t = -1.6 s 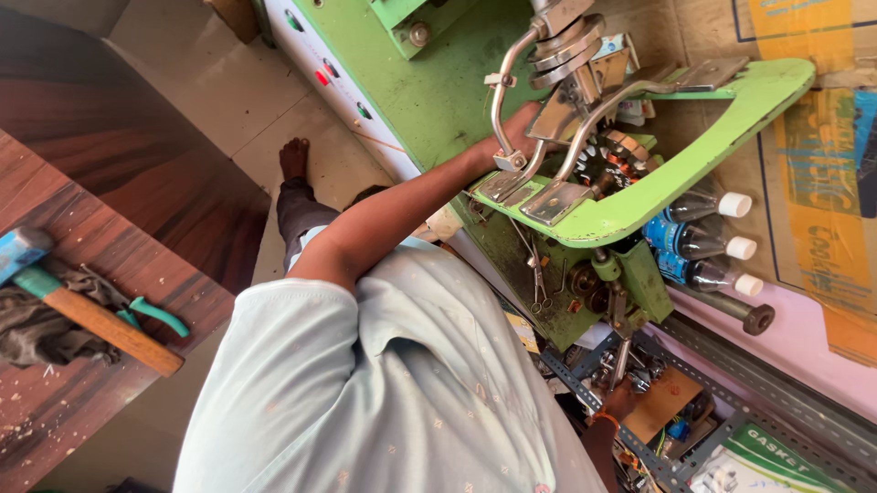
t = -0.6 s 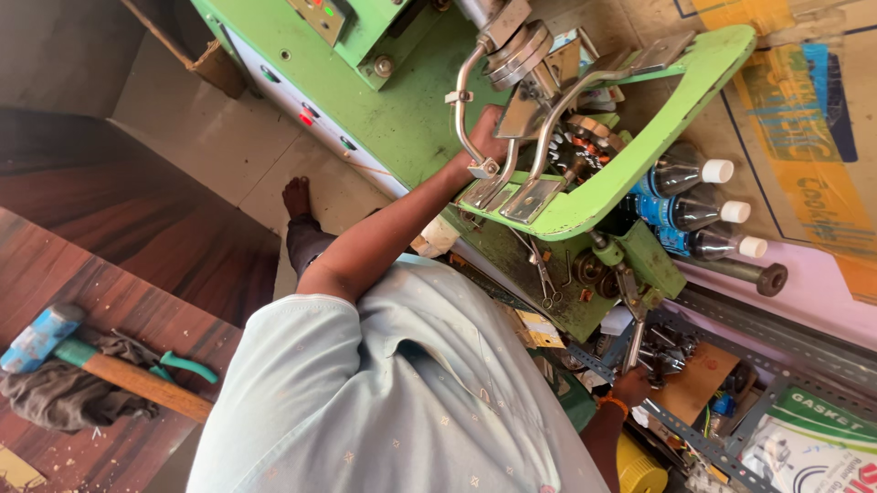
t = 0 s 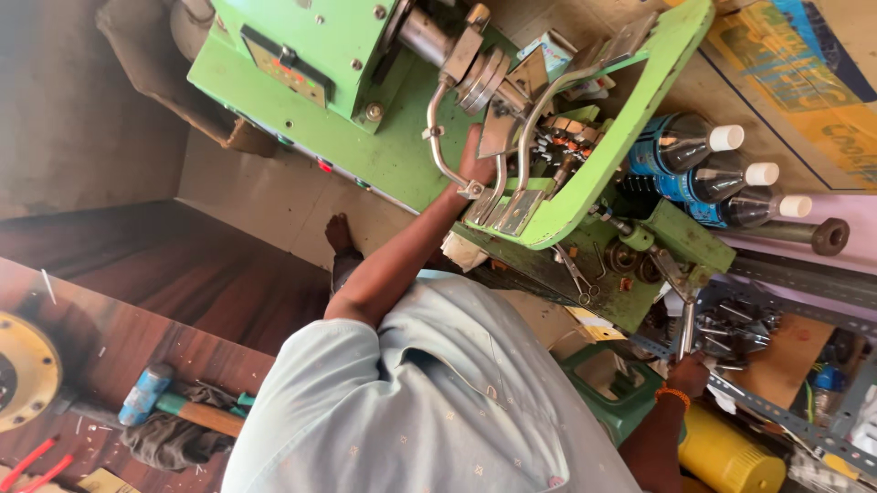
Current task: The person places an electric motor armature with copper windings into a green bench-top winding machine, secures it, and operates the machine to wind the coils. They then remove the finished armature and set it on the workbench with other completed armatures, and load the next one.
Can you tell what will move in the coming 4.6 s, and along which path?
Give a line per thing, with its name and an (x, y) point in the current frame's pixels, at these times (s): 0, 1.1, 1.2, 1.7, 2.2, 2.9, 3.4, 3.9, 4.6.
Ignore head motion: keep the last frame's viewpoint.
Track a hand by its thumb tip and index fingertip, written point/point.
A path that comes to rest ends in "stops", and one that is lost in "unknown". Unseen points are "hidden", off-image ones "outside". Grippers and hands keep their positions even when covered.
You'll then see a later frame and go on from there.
copper-wound motor armature: (567, 142) (533, 140) (536, 145) (539, 146) (564, 148) (587, 120) (582, 110) (580, 92) (543, 98)
steel clamping lever handle: (687, 330) (687, 340) (687, 340) (668, 335) (644, 335) stops
steel winding head with curved flyer arm: (480, 78) (480, 78) (480, 78) (480, 78) (480, 85) (489, 71) (494, 58) (486, 50) (478, 77)
left hand: (516, 143)/(512, 129) (497, 123)/(497, 124) (490, 126)/(484, 112) (499, 136)/(489, 119) (490, 145)/(490, 114) (462, 192)/(476, 181) (400, 141)/(407, 130) outside (322, 167)/(318, 156)
right hand: (710, 343)/(678, 353) (645, 266)/(654, 255) (712, 277)/(713, 275) (680, 357)/(650, 359) (698, 310)/(697, 318) (578, 117)/(580, 105) (569, 115)/(616, 33) (580, 91)/(584, 75) (558, 92)/(567, 76)

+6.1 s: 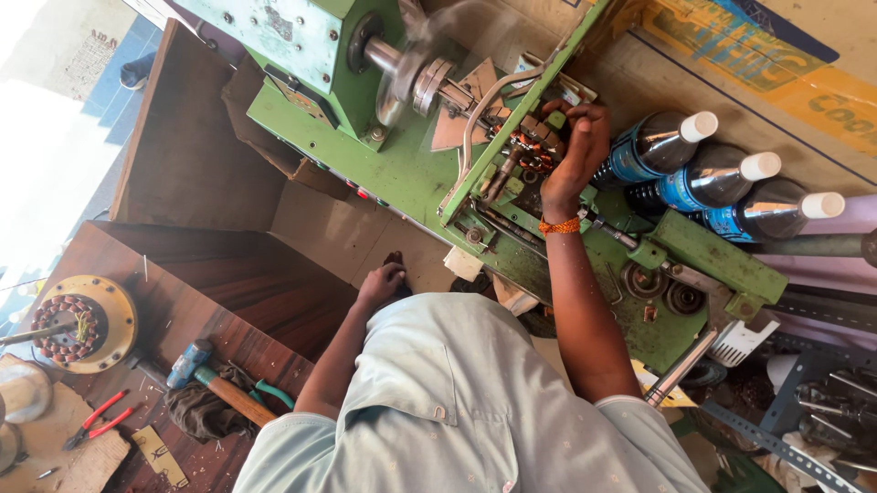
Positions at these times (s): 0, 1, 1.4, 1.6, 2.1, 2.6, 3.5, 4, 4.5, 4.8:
left hand: (410, 268)/(409, 260) (410, 280)/(409, 274) (412, 280)/(410, 275) (412, 281)/(411, 276) (412, 282)/(411, 276) (433, 303)/(442, 294) (456, 310)/(466, 306) (450, 313)/(453, 313) (449, 312)/(451, 313) (435, 281)/(431, 278)
right hand: (590, 116)/(571, 111) (577, 111)/(547, 124) (581, 112)/(549, 121) stops

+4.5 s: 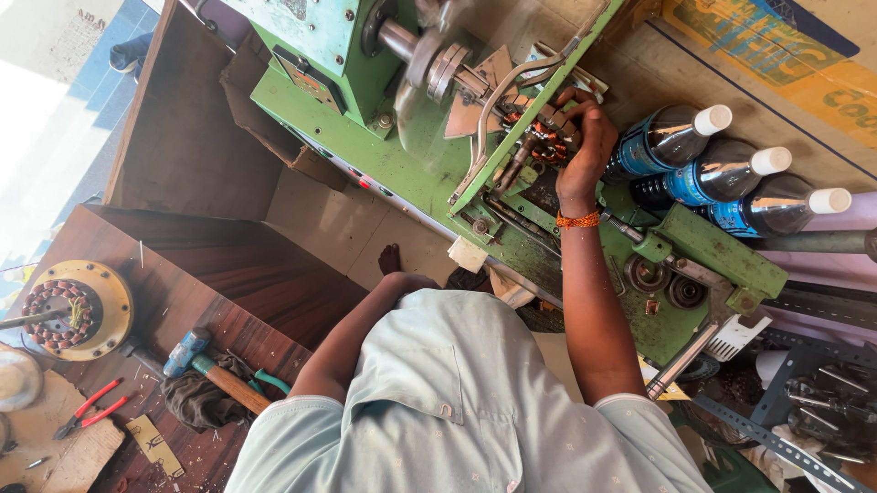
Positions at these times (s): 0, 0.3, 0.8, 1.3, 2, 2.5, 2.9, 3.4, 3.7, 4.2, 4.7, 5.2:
left hand: (448, 305)/(449, 306) (434, 274)/(430, 270) (424, 276)/(421, 271) (424, 277)/(421, 271) (424, 278)/(420, 272) (424, 279)/(421, 274) (424, 280)/(422, 275) (424, 280)/(421, 273) (423, 280)/(421, 275) (425, 279)/(423, 274) (325, 187)/(336, 184) (320, 135)/(331, 131)
right hand: (599, 98)/(565, 113) (596, 101)/(563, 115) (596, 103)/(563, 118) (600, 100)/(568, 118) (600, 101)/(568, 120) (597, 103)/(567, 120) (598, 102)/(567, 119) (599, 102)/(567, 117) (598, 103)/(568, 117) (604, 99)/(573, 113) (680, 143)/(661, 143) (781, 365)/(761, 367)

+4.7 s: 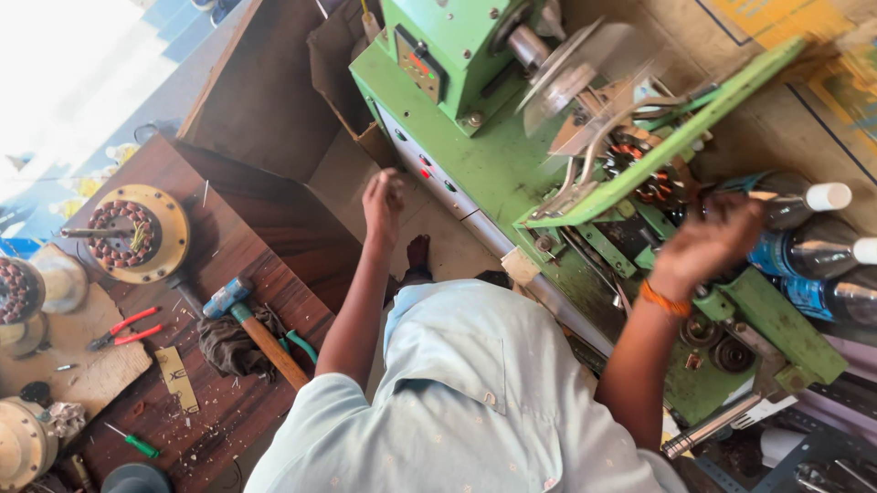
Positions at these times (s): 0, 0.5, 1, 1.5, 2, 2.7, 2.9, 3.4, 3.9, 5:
copper-wound motor armature: (647, 167) (647, 167) (647, 167) (647, 167) (647, 167) (647, 167) (656, 189) (711, 227) (709, 232) (692, 220)
steel clamping lever handle: (713, 425) (713, 425) (730, 416) (733, 417) (811, 434) stops
steel winding head with curved flyer arm: (567, 82) (567, 82) (570, 106) (574, 105) (549, 98) (558, 91) (569, 94) stops
left hand: (385, 168)/(396, 167) (411, 121)/(421, 119) (549, 163)/(533, 165) (544, 245)/(549, 217) (506, 260)/(530, 213) (534, 257)/(550, 203) (549, 258)/(569, 209) (631, 223)/(641, 191) (655, 227)/(664, 187) (646, 216)/(647, 160)
right hand: (762, 208)/(739, 203) (800, 449)/(777, 446) (746, 455)/(707, 454) (768, 475)/(727, 477) outside (705, 224)/(728, 195) (666, 192)/(669, 169) (768, 242)/(762, 211) (754, 244)/(751, 214) (825, 275)/(837, 238)

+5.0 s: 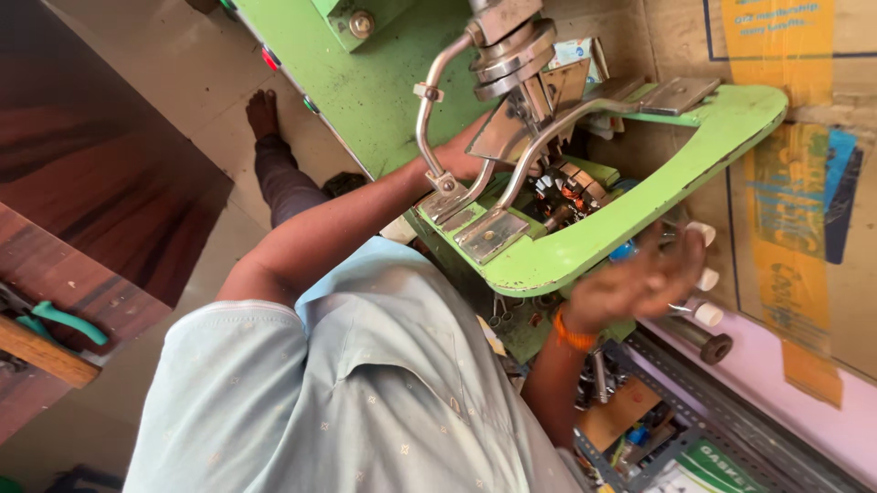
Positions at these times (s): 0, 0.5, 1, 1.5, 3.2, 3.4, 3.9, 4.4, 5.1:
copper-wound motor armature: (569, 193) (595, 198) (591, 190) (588, 183) (563, 168) (562, 165) (558, 151) (551, 130) (535, 116)
steel clamping lever handle: (600, 377) (596, 381) (578, 380) (560, 385) hidden hidden hidden hidden hidden
left hand: (528, 175)/(542, 110) (542, 173)/(558, 134) (540, 166)/(547, 141) (535, 147)/(537, 144) unknown
right hand: (660, 285)/(674, 248) (630, 386)/(612, 389) (604, 386)/(588, 389) (586, 393)/(573, 397) (541, 175)/(574, 139) (545, 167)/(578, 127) (541, 155)/(571, 138) (535, 149)/(561, 130) (520, 120)/(549, 97)

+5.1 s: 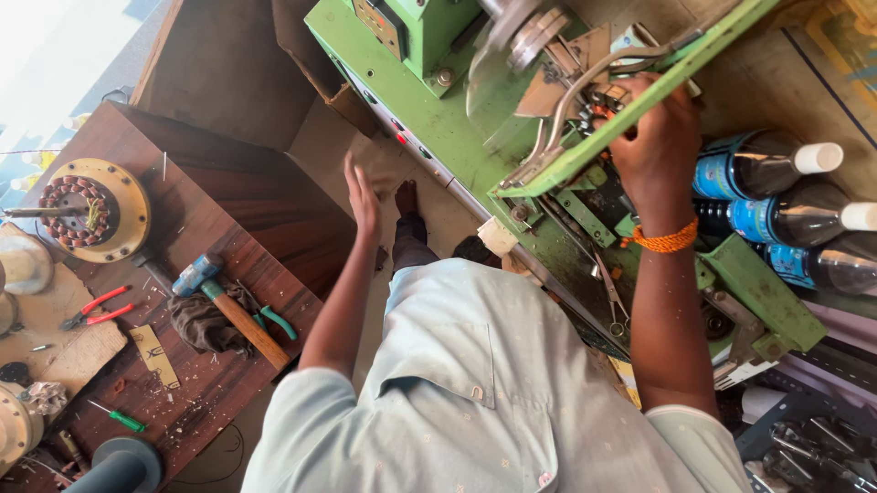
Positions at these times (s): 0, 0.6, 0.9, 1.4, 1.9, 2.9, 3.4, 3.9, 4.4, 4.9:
left hand: (357, 159)/(347, 142) (479, 278)/(490, 260) (598, 470)/(622, 469) outside outside (378, 301)/(379, 278) (399, 281)/(394, 282) (405, 267)/(400, 265) stops
right hand: (600, 122)/(621, 92) (602, 137)/(641, 98) (598, 133)/(636, 93) (596, 137)/(631, 99) (611, 137)/(653, 97) (709, 131)/(676, 96) (671, 107)/(644, 95) (675, 107)/(643, 103) (671, 107)/(639, 102) (668, 105)/(636, 103)

